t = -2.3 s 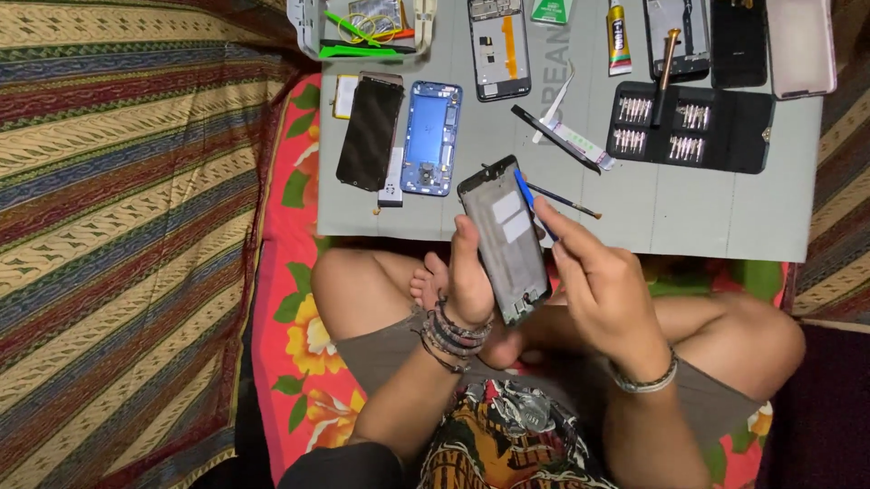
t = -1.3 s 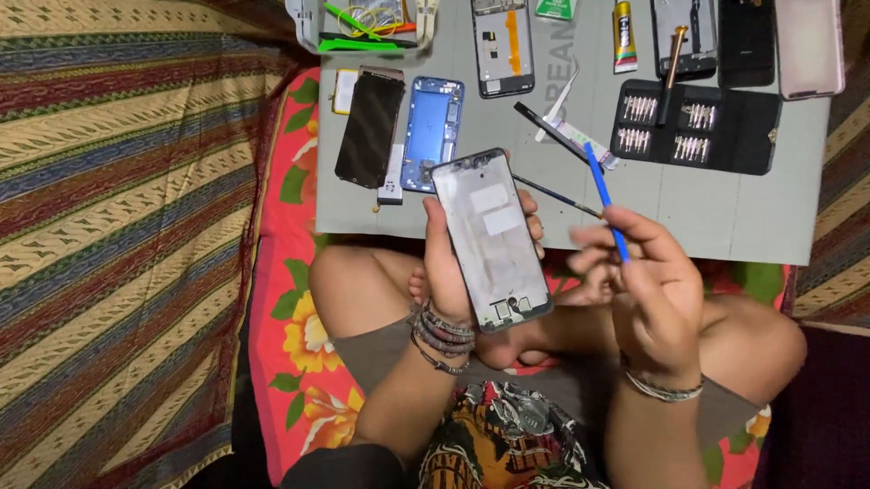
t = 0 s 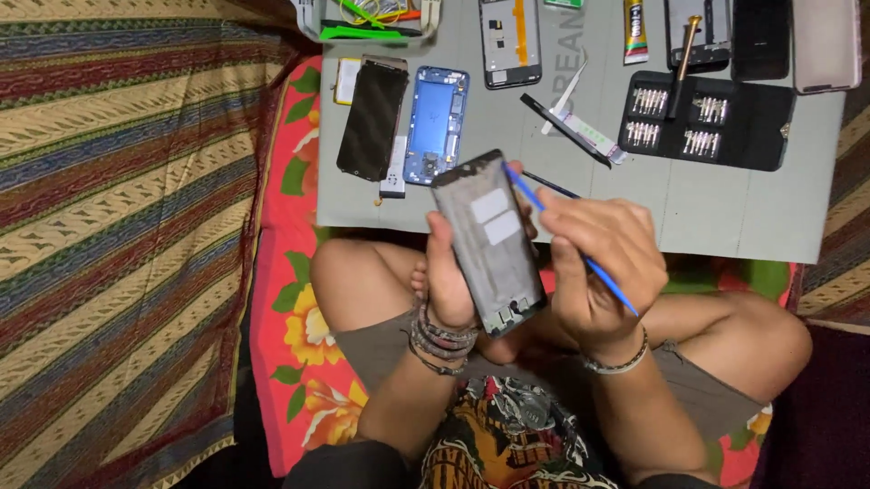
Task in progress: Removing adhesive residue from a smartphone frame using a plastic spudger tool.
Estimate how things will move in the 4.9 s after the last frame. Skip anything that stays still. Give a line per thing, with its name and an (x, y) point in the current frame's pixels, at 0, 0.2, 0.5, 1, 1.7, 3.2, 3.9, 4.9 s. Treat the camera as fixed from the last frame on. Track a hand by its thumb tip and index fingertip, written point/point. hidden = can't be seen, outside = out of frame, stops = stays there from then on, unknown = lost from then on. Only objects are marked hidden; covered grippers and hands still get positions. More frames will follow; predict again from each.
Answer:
gray smartphone frame with white stickers: (489, 243) (492, 238) (482, 234) (451, 212) (455, 224) (475, 226) (465, 213) (467, 217)
blue plastic spudger: (572, 242) (571, 220) (633, 234) (587, 298) (581, 293) (563, 260) (575, 274) (567, 281)
left hand: (422, 211)/(505, 164) (443, 200)/(496, 172) (415, 194)/(504, 162) (382, 201)/(456, 139) (381, 213)/(460, 154) (397, 200)/(475, 154) (392, 195)/(464, 138) (405, 191)/(463, 146)
right hand: (555, 231)/(537, 219) (558, 214)/(543, 196) (630, 235)/(620, 214) (567, 300)/(562, 286) (564, 301)/(549, 284) (551, 256)/(534, 254) (555, 280)/(546, 265) (545, 282)/(535, 270)

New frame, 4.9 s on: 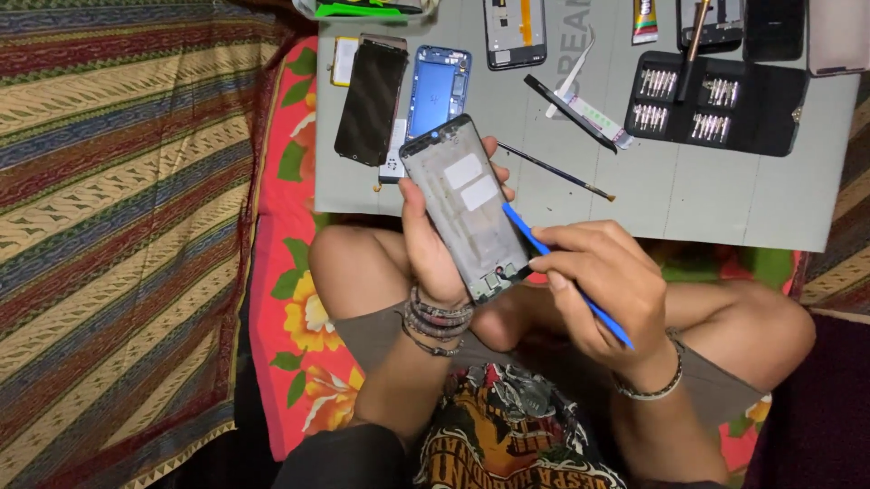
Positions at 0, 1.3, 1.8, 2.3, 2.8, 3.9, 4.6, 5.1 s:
gray smartphone frame with white stickers: (466, 209) (424, 189) (457, 191) (449, 194) (448, 199) (521, 246) (521, 255) (532, 256)
blue plastic spudger: (568, 276) (580, 301) (563, 297) (562, 287) (575, 294) (605, 225) stops
left hand: (402, 183)/(462, 135) (344, 180)/(424, 112) (379, 182)/(457, 116) (371, 187)/(445, 118) (369, 206)/(431, 127) (458, 209)/(540, 190) (451, 203)/(555, 204) (477, 210)/(465, 247)
right hand: (546, 277)/(536, 265) (560, 306)/(550, 289) (546, 303)/(538, 284) (544, 286)/(538, 270) (559, 287)/(556, 276) (581, 215)/(576, 194) (594, 222)/(584, 206) (586, 226)/(577, 211)

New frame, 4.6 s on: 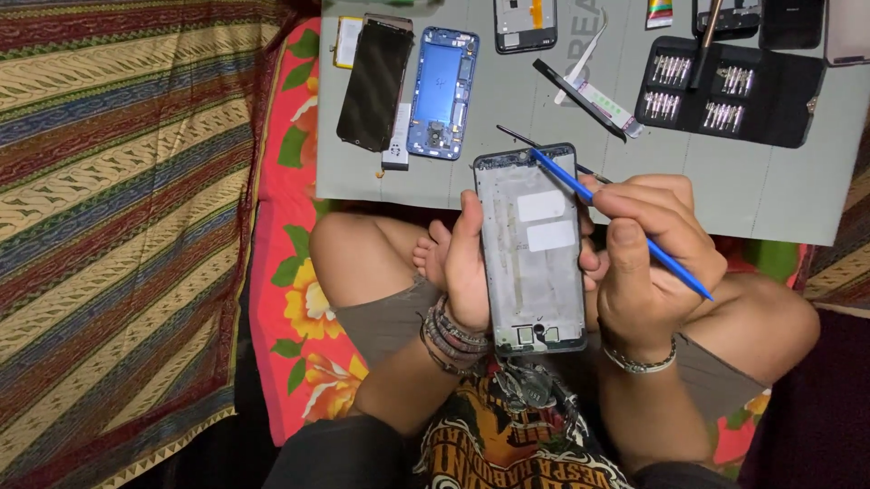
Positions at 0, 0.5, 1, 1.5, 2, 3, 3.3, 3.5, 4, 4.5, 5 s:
blue plastic spudger: (623, 224) (616, 225) (604, 224) (624, 233) (608, 225) (607, 193) (615, 193) (614, 197) (615, 194) (603, 198) (624, 194)
left hand: (459, 194)/(567, 197) (485, 202)/(470, 239) (481, 201)/(468, 238) (471, 187)/(568, 203) (488, 196)/(543, 187) (497, 196)/(561, 207) (495, 189)/(566, 206) (491, 186)/(563, 202) (494, 191)/(565, 204) (512, 199)/(570, 215) (500, 184)/(568, 207)
right hand: (609, 217)/(599, 201) (600, 222)/(591, 205) (584, 221)/(576, 208) (660, 254)/(605, 221) (577, 209)/(574, 191) (582, 191)/(573, 183) (593, 192)/(582, 181) (591, 197)/(581, 184) (587, 195)/(580, 180) (567, 191)/(566, 190) (596, 199)/(586, 181)

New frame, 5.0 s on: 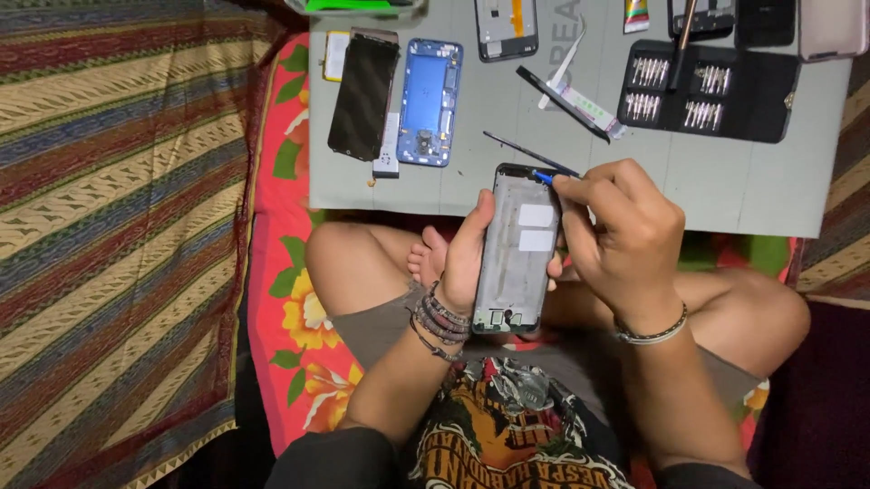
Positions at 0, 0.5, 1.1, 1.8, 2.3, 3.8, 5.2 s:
gray smartphone frame with white stickers: (517, 249) (510, 253) (509, 251) (503, 246) stops
blue plastic spudger: (598, 196) (592, 195) (573, 195) (587, 196) (571, 197) (583, 200) (566, 202)
left hand: (481, 191)/(547, 210) (485, 184)/(550, 224) (487, 189)/(537, 213) (471, 190)/(533, 204) (472, 197)/(526, 206) (477, 182)/(541, 219) (473, 194)/(534, 218)
right hand: (572, 202)/(561, 184) (560, 179)/(560, 199) (531, 170)/(540, 191) (557, 180)/(541, 187) (531, 178)/(530, 193) (553, 183)/(541, 179) (535, 197)/(511, 187)

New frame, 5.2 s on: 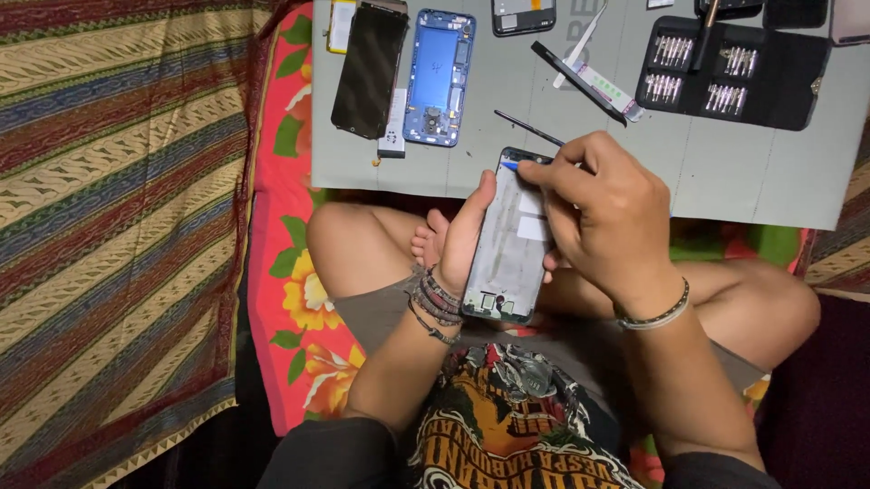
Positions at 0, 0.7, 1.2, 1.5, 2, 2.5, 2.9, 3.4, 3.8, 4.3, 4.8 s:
gray smartphone frame with white stickers: (510, 236) (511, 225) (530, 212) (541, 218) (547, 214) (544, 214) (527, 205) (526, 208) (528, 206) (518, 212) (522, 220)
blue plastic spudger: (585, 187) (608, 188) (600, 240) (627, 225) (616, 218) (613, 206) (599, 207) (590, 200) (603, 177) (582, 191) (614, 157)
left hand: (483, 177)/(547, 203) (467, 161)/(551, 182) (484, 146)/(578, 150) (495, 157)/(562, 166) (505, 146)/(568, 148) (506, 147)/(565, 148) (490, 141)/(556, 144) (491, 146)/(546, 156) (499, 145)/(548, 154) (498, 150)/(547, 160) (506, 154)/(561, 181)
right hand: (551, 181)/(526, 171) (576, 181)/(558, 162) (545, 250)/(530, 220) (568, 221)/(554, 194) (554, 202)/(538, 193) (552, 191)/(539, 190) (541, 213)/(536, 211) (541, 208)/(522, 206) (548, 186)/(537, 182) (549, 208)/(517, 198) (569, 159)/(550, 149)

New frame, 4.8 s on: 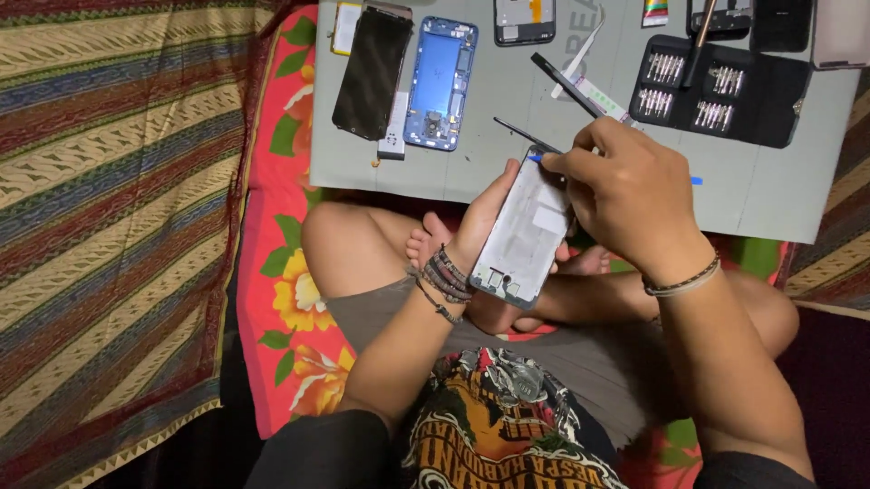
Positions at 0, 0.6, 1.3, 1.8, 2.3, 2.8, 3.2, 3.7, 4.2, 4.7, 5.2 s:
gray smartphone frame with white stickers: (523, 228) (516, 224) (519, 196) (504, 156) (513, 137) (535, 148) (508, 160) (473, 153) (475, 160) (484, 149) (533, 141)
blue plastic spudger: (616, 170) (595, 201) (586, 198) (603, 190) (574, 207) (581, 211) (571, 221) (594, 177) (607, 166) (617, 98) (640, 59)
thin dark paintbrush: (546, 147) (546, 147) (546, 147) (546, 147) (546, 147) (546, 147) (546, 147) (574, 135) (577, 127) (556, 75) (558, 56)
black tweezers: (574, 92) (574, 92) (574, 92) (574, 92) (574, 92) (574, 92) (574, 92) (572, 92) (563, 101) (567, 61) (569, 48)
white packaging sleeve with green print: (600, 99) (600, 99) (600, 99) (600, 99) (600, 99) (600, 99) (600, 99) (600, 98) (598, 98) (593, 83) (589, 69)
left hand: (509, 163)/(563, 191) (506, 161)/(556, 178) (490, 138)/(536, 147) (464, 89)/(538, 110) (487, 98)/(492, 110) (491, 138)/(467, 105) (465, 159)/(451, 126) (442, 174)/(404, 132) (435, 184)/(407, 140) (447, 177)/(419, 133) (508, 178)/(494, 155)
right hand: (572, 169)/(554, 160) (540, 207)/(531, 202) (544, 210)/(537, 218) (576, 175)/(559, 170) (543, 193)/(548, 173) (557, 192)/(559, 195) (525, 225)/(541, 193) (562, 170)/(574, 134) (570, 155)/(572, 139) (579, 89)/(580, 64) (604, 48)/(614, 34)

